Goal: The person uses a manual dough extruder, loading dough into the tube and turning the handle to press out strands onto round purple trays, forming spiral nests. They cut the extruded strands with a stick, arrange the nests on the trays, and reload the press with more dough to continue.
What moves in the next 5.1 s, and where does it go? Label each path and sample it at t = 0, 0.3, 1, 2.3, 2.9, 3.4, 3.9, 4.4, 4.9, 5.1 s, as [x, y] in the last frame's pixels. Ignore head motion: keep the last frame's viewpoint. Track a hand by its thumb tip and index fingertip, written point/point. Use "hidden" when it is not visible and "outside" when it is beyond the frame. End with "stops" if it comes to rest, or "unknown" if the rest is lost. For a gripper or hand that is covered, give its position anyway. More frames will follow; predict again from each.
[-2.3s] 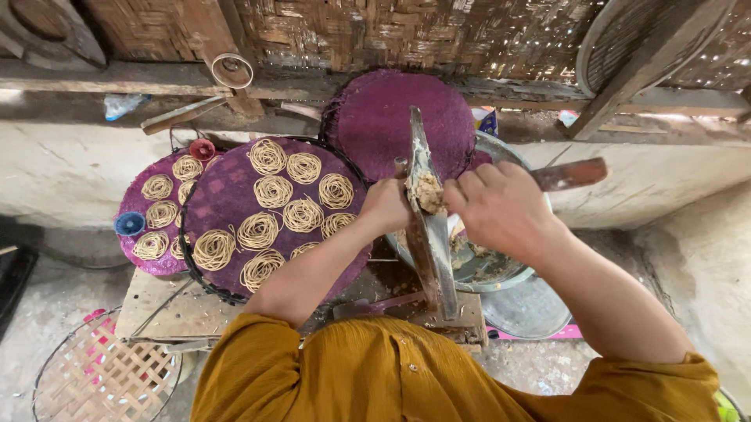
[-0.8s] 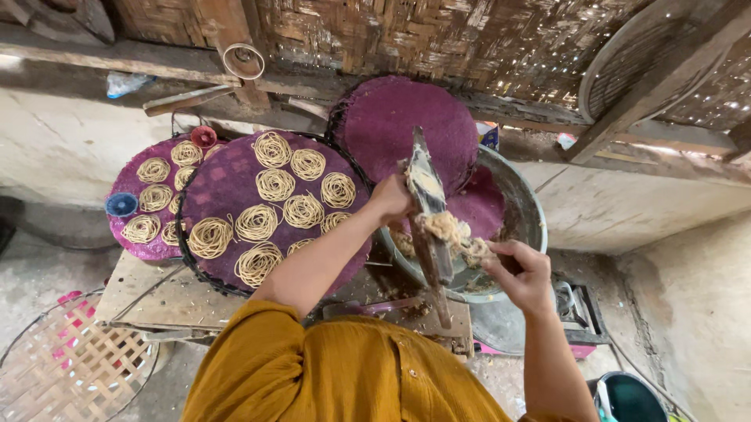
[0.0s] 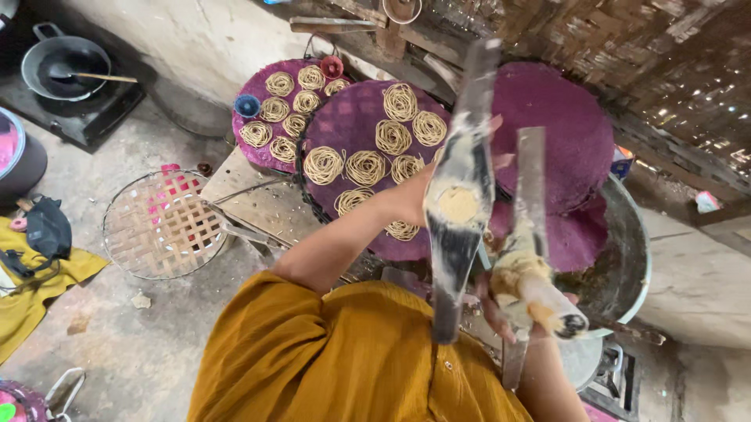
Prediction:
dough press barrel with dark wooden handles: [459, 204] [423, 198] [307, 210] [282, 226] [378, 166] [381, 174] [388, 170] [371, 159] [375, 182] [380, 176]
wooden press plunger with white piston: [524, 267] [536, 218] [250, 181] [226, 187] [446, 161] [429, 148] [420, 152] [411, 152] [410, 181] [413, 176]
round black-rimmed tray with purple liner: [378, 170] [378, 170] [378, 170] [412, 188] [405, 182] stops
left hand: [462, 233]/[498, 156] [434, 220]/[451, 190] [305, 198]/[307, 170] [265, 175]/[272, 163] [360, 150]/[385, 72] [350, 70]/[382, 16] [308, 37]/[337, 45] [285, 28]/[311, 46] [308, 67]/[330, 87] [316, 56]/[341, 69]
right hand: [542, 291]/[508, 235] [500, 254]/[567, 178] [509, 230]/[536, 200] [522, 180]/[492, 183] [449, 229]/[412, 207] [472, 199]/[419, 215] [471, 216]/[453, 214] [463, 232]/[452, 220] [455, 250]/[447, 240] [459, 240]/[452, 231]

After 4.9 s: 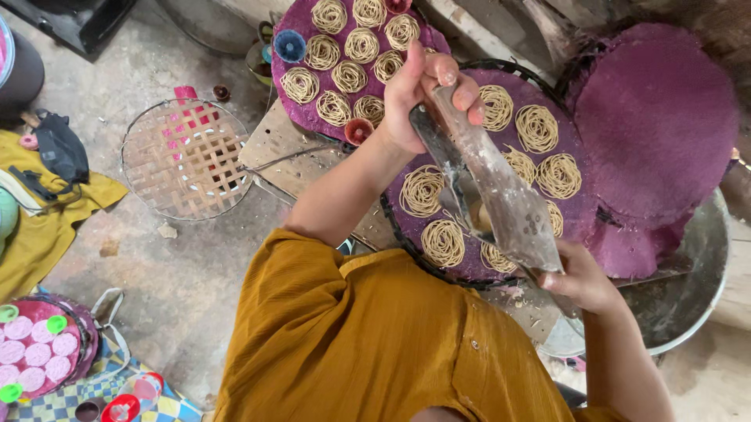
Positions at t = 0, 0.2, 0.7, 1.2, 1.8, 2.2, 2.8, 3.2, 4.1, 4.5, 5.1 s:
dough press barrel with dark wooden handles: [465, 197] [467, 185] [451, 130] [437, 120] [422, 139] [439, 140] [659, 274] [568, 361] [535, 346] [632, 373] [422, 214]
wooden press plunger with white piston: [510, 205] [509, 193] [491, 117] [476, 112] [458, 135] [471, 139] [725, 306] [595, 370] [521, 342] [616, 392] [403, 217]
left hand: [410, 46]/[441, 85] [421, 27]/[458, 58] outside outside outside outside [269, 122]/[297, 109] [310, 147]/[321, 149] [325, 109]/[320, 101] [446, 187]/[455, 172] [436, 229]/[416, 162]
right hand: [542, 282]/[520, 251] [541, 263]/[522, 235] [535, 173]/[499, 184] [525, 174]/[501, 180] [503, 194]/[491, 187] [500, 192]/[494, 177] [678, 377]/[629, 301] [580, 410]/[601, 391] [533, 400]/[559, 376] [622, 420]/[653, 400] [591, 221]/[601, 202]

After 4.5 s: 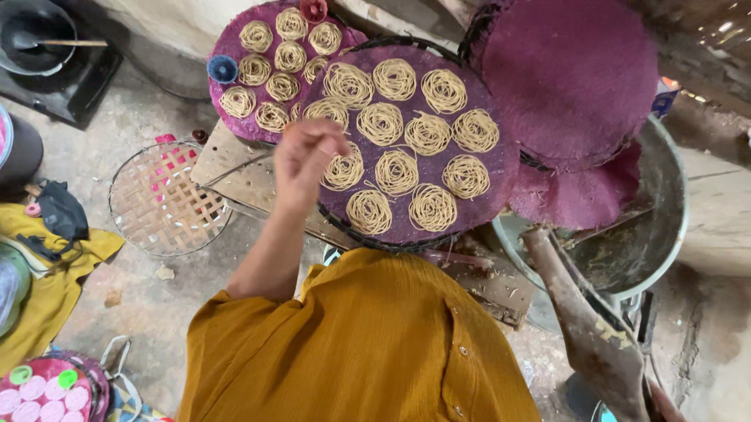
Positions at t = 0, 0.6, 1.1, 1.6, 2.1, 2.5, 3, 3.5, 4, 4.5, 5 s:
dough press barrel with dark wooden handles: [610, 322] [334, 183] [175, 221] [192, 212] [195, 205] [193, 212] [196, 211] [197, 207] [189, 226] [195, 215] [193, 217]
wooden press plunger with white piston: [598, 346] [315, 189] [137, 245] [156, 238] [154, 223] [148, 222] [140, 223] [151, 224] [147, 246] [152, 232] [151, 239]
round purple mesh sheet: [568, 77] [568, 77] [568, 77] [568, 77] [568, 75] [565, 77] [564, 77] [644, 57] [578, 75] [420, 130] [417, 140]
left hand: [337, 147]/[341, 131] [351, 195]/[315, 133] [196, 215]/[172, 182] [200, 202]/[200, 179] [210, 192]/[205, 173] [220, 182]/[199, 174] [219, 186]/[202, 180] [223, 193]/[204, 181] [220, 208]/[199, 192] [228, 204]/[209, 184] [231, 213]/[210, 188]
right hand: [606, 373]/[638, 347] [512, 166]/[522, 148] [506, 148]/[517, 146] [513, 140]/[523, 139] [594, 133]/[627, 131] [595, 130]/[631, 133] [586, 132]/[610, 147] outside [687, 19]/outside [473, 78]/[462, 27] [512, 146]/[529, 90]

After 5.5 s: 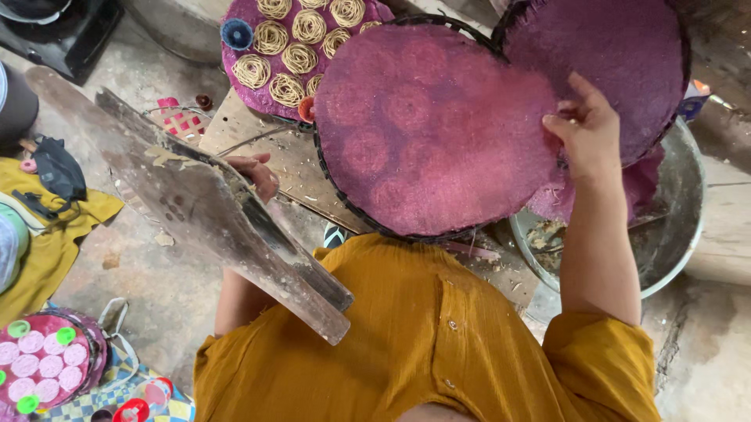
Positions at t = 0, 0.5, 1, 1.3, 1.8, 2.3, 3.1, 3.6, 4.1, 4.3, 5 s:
dough press barrel with dark wooden handles: [237, 193] [324, 162] [484, 198] [484, 194] [493, 204] [477, 208] [551, 178] [647, 236] [602, 191] [631, 188] [444, 125]
wooden press plunger with white piston: [194, 209] [324, 150] [521, 189] [518, 190] [528, 204] [510, 216] [589, 169] [750, 297] outside [715, 253] [537, 155]
left hand: [274, 192]/[257, 159] [359, 164]/[341, 132] outside [447, 18]/[500, 4] [473, 49]/[506, 7] [447, 66]/[479, 36] [535, 186]/[560, 148] [631, 219]/[625, 218] [602, 223]/[628, 201] [627, 215]/[667, 197] [457, 148]/[460, 122]
right hand: [550, 122]/[576, 77] [518, 181]/[516, 135] [572, 246]/[530, 266] [554, 240]/[533, 263] [570, 261]/[553, 267] [543, 269]/[536, 251] [590, 245]/[564, 230] [716, 261]/outside outside outside [547, 191]/[563, 174]

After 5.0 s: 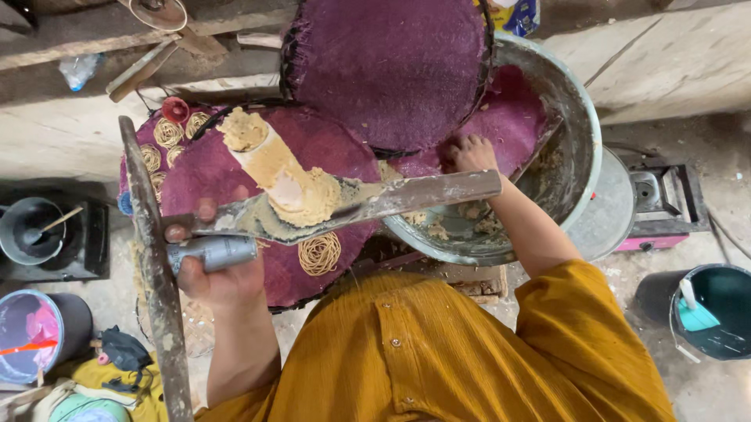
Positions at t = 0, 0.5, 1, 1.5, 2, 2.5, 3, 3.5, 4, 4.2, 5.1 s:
dough press barrel with dark wooden handles: [158, 258] [157, 260] [125, 270] [121, 277] [120, 277] [136, 258] [146, 263] [136, 287] [142, 281] [141, 283] [260, 176]
wooden press plunger with white piston: [303, 202] [306, 208] [280, 211] [284, 221] [284, 218] [298, 213] [316, 217] [306, 236] [313, 238] [316, 235] [371, 176]
wooden dough spatula: [530, 158] [530, 158] [530, 158] [530, 158] [530, 158] [530, 158] [543, 149] [551, 174] [480, 192] [476, 191] [513, 214]
left hand: [193, 261]/[184, 239] [195, 263]/[184, 244] [164, 269]/[156, 250] [161, 280]/[149, 260] [161, 282]/[147, 262] [174, 265]/[164, 244] [197, 264]/[183, 241] [190, 285]/[175, 264] [199, 279]/[181, 257] [201, 279]/[178, 253] [304, 188]/[303, 151]
right hand: [438, 169]/[446, 145] [433, 168]/[435, 148] [722, 114]/outside [478, 202]/[480, 198] [472, 107]/[458, 95] [490, 192]/[486, 187] [509, 184]/[509, 170] [530, 169]/[534, 171] [466, 184]/[464, 182] [453, 187]/[451, 185] [497, 221]/[497, 224]

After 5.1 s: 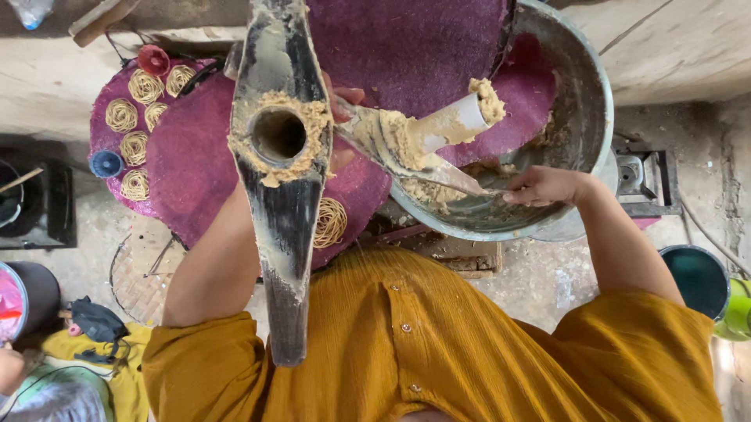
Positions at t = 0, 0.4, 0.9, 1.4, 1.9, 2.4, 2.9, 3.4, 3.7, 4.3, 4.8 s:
dough press barrel with dark wooden handles: [279, 135] [186, 98] [279, 94] [272, 105] [285, 107] [286, 110] [278, 108] [275, 111] [262, 119] [266, 111] [253, 124]
wooden press plunger with white piston: [401, 141] [359, 107] [400, 113] [419, 115] [424, 111] [422, 112] [416, 113] [408, 115] [408, 120] [405, 117] [399, 122]
wooden dough spatula: [516, 191] [574, 210] [619, 185] [515, 184] [563, 166] [523, 194] [483, 179] [494, 161] [447, 145] [481, 167] [496, 179]
left hand: [327, 151]/[327, 109] [251, 101]/[260, 68] [304, 111]/[333, 69] [358, 115]/[341, 79] [366, 105]/[349, 69] [366, 111]/[351, 74] [359, 118]/[346, 81] [355, 124]/[344, 88] [347, 128]/[335, 92] [347, 123]/[335, 86] [341, 130]/[329, 94]
right hand: [501, 198]/[499, 200] [594, 215]/[590, 216] [588, 179]/[594, 178] [507, 187]/[512, 191] [548, 179]/[555, 185] [504, 202]/[498, 204] [462, 188]/[460, 183] [479, 169]/[481, 158] [401, 138]/[395, 120] [451, 168]/[447, 155] [482, 190]/[471, 174]

